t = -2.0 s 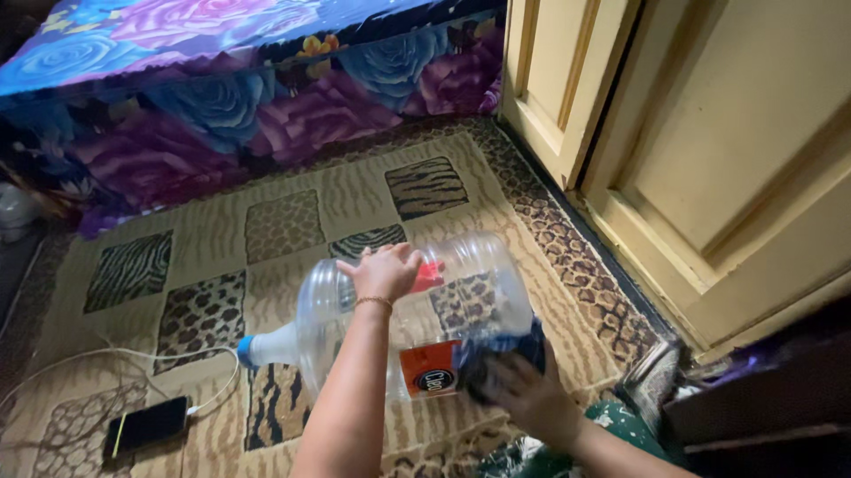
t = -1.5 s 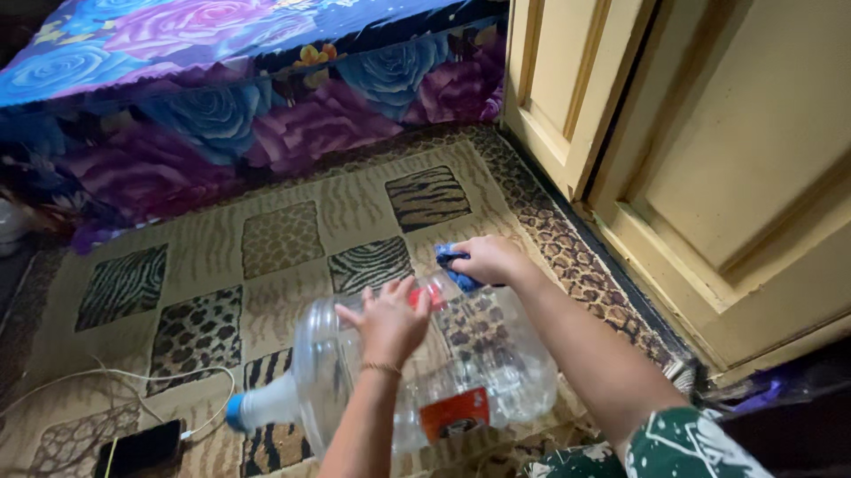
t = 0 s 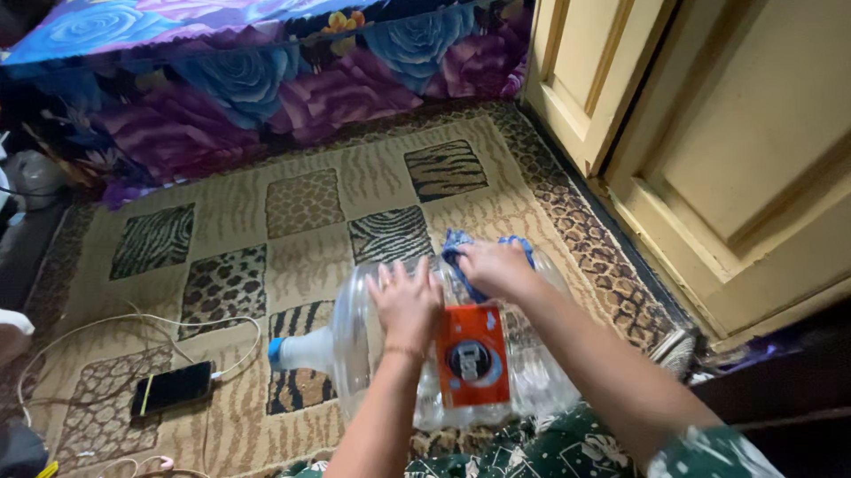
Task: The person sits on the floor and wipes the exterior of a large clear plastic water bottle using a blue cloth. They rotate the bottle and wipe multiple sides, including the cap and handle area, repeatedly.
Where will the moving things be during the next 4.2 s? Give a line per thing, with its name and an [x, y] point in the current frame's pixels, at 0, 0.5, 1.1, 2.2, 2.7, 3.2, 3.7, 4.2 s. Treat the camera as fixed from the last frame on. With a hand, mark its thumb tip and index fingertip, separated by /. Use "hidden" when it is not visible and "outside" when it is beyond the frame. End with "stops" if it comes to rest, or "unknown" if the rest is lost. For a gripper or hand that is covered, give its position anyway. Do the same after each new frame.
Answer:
large clear plastic water bottle: [445, 341] [446, 321] [445, 311] [448, 330] [455, 331] [451, 319] [452, 315] [454, 312]
blue cloth: [481, 263] [479, 331] [500, 335] [479, 299] [406, 282] [419, 289] [451, 252] [439, 332]
left hand: [433, 278]/[422, 258] [425, 250]/[420, 248] [441, 240]/[416, 233] [382, 277]/[365, 261] [370, 284]/[369, 273] [371, 263]/[367, 255] [391, 268]/[370, 249] [372, 257]/[373, 248]
right hand: [466, 263]/[463, 253] [472, 364]/[461, 328] [486, 375]/[479, 340] [459, 350]/[456, 302] [391, 306]/[387, 275] [406, 325]/[401, 291] [431, 274]/[436, 245] [425, 368]/[418, 346]

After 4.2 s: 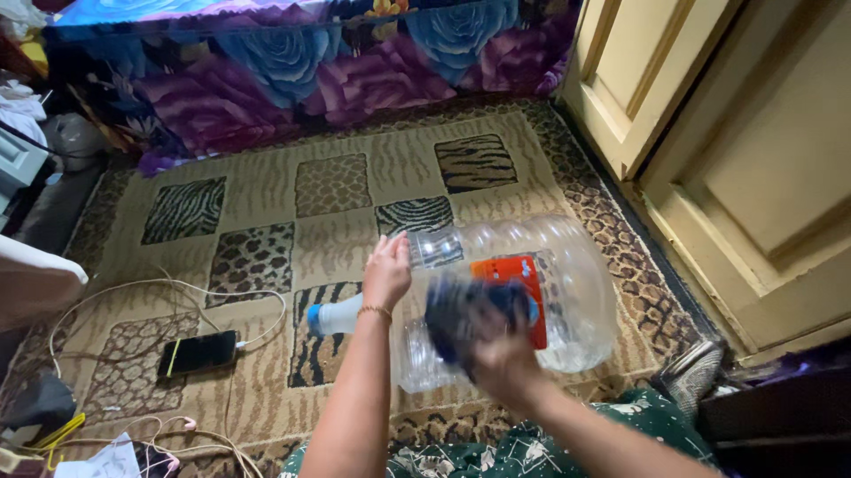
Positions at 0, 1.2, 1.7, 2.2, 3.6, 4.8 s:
large clear plastic water bottle: [484, 303] [487, 314] [503, 338] [497, 321] [500, 317] [499, 310]
blue cloth: [473, 321] [506, 368] [473, 252] [472, 348] [469, 278] [566, 345]
left hand: [405, 241]/[406, 232] [430, 282]/[409, 254] [440, 351]/[418, 316] [415, 300]/[395, 276] [455, 347]/[388, 283] [494, 269]/[484, 243]
right hand: [456, 356]/[451, 333] [510, 412]/[495, 384] [463, 248]/[478, 247] [465, 388]/[455, 354] [457, 311]/[450, 281] [553, 398]/[554, 350]

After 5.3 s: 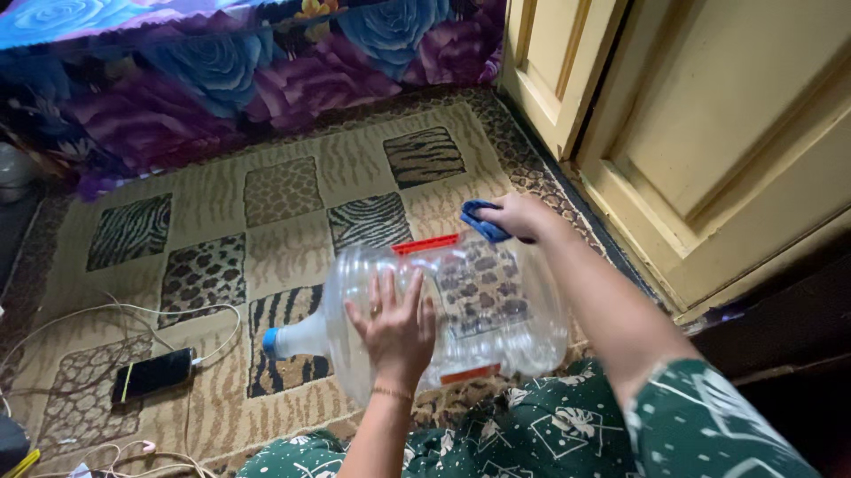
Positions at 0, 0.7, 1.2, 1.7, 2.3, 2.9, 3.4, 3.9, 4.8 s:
large clear plastic water bottle: [439, 319] [424, 290] [432, 330] [429, 295] [423, 275] [423, 272] [419, 308] [411, 274] [416, 302]
blue cloth: [485, 222] [505, 319] [480, 232] [515, 336] [479, 196] [483, 200] [456, 216] [501, 320] [481, 238]
left hand: [426, 304]/[417, 273] [409, 249]/[406, 231] [419, 329]/[411, 302] [417, 266]/[412, 241] [408, 212]/[400, 208] [412, 205]/[407, 207] [449, 296]/[415, 253] [415, 206]/[405, 198] [424, 234]/[407, 221]
right hand: [479, 219]/[488, 214] [503, 364]/[497, 329] [472, 233]/[494, 233] [512, 376]/[499, 344] [467, 210]/[469, 191] [472, 224]/[469, 204] [451, 220]/[451, 213] [500, 356]/[488, 330] [473, 267]/[471, 247]

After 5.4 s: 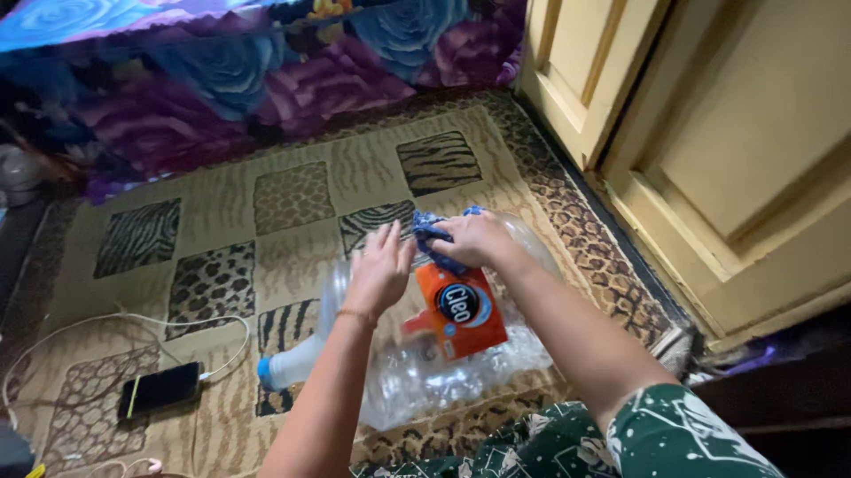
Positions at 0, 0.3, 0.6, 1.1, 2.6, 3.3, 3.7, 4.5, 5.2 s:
large clear plastic water bottle: [432, 325] [438, 319] [443, 299] [456, 318] [458, 311] [456, 338] [458, 302] [461, 321] [453, 302]
blue cloth: [443, 239] [433, 247] [437, 368] [397, 245] [431, 361] [408, 264] [495, 358] [437, 293] [443, 237]
left hand: [408, 245]/[395, 226] [367, 274]/[352, 257] [369, 245]/[355, 240] [371, 277]/[363, 259] [376, 255]/[375, 246] [402, 338]/[393, 309] [401, 258]/[398, 244] [391, 278]/[388, 264] [391, 275]/[366, 247]
right hand: [432, 247]/[436, 227] [419, 268]/[417, 246] [441, 405]/[426, 386] [385, 247]/[392, 235] [430, 400]/[415, 375] [400, 275]/[398, 262] [496, 399]/[481, 374] [437, 332]/[426, 301] [427, 250]/[432, 230]

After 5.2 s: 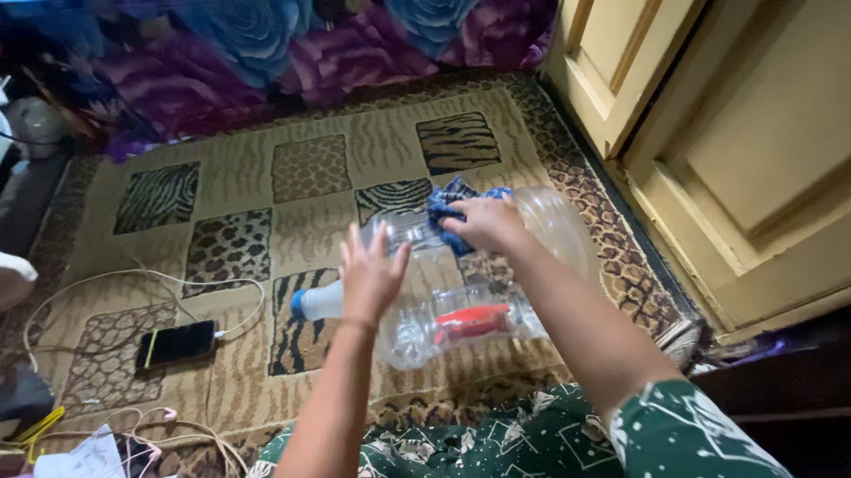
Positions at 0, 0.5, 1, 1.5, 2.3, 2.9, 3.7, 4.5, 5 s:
large clear plastic water bottle: [468, 276] [476, 278] [474, 261] [463, 289] [463, 280] [450, 288] [452, 289] [455, 283] [459, 313]
blue cloth: [461, 212] [439, 246] [447, 251] [486, 223] [535, 228] [508, 218] [522, 204] [528, 244] [517, 227]
left hand: [409, 245]/[386, 217] [403, 237]/[396, 214] [414, 212]/[400, 193] [399, 242]/[383, 224] [413, 230]/[385, 208] [474, 242]/[464, 219] [475, 243]/[465, 219] [481, 241]/[469, 218] [488, 295]/[474, 263]
right hand: [445, 224]/[451, 206] [434, 278]/[427, 251] [436, 278]/[442, 253] [466, 226]/[482, 226] [512, 253]/[517, 228] [497, 223]/[500, 210] [508, 201]/[510, 201] [518, 268]/[516, 242] [520, 232]/[518, 219]

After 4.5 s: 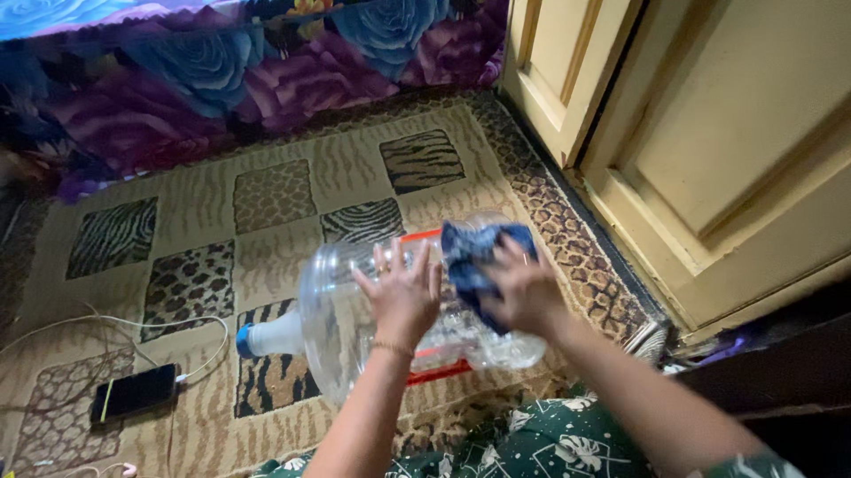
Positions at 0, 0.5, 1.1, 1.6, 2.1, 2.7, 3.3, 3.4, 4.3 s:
large clear plastic water bottle: [415, 311] [418, 343] [415, 332] [419, 344] [406, 285] [411, 313] [420, 341] stops
blue cloth: [484, 264] [474, 247] [472, 245] [475, 247] [489, 322] [469, 218] [469, 251] [485, 265] [484, 251]
left hand: [437, 266]/[425, 243] [447, 321]/[430, 290] [454, 319]/[431, 285] [473, 326]/[426, 287] [441, 222]/[418, 209] [466, 310]/[439, 269] [439, 256]/[431, 245] [439, 246]/[433, 247] [439, 248]/[436, 253]
right hand: [476, 289]/[473, 263] [477, 252]/[475, 238] [477, 259]/[472, 242] [476, 251]/[477, 246] [478, 363]/[481, 330] [461, 222]/[465, 220] [471, 256]/[473, 248] [479, 289]/[473, 268] [482, 263]/[478, 247]

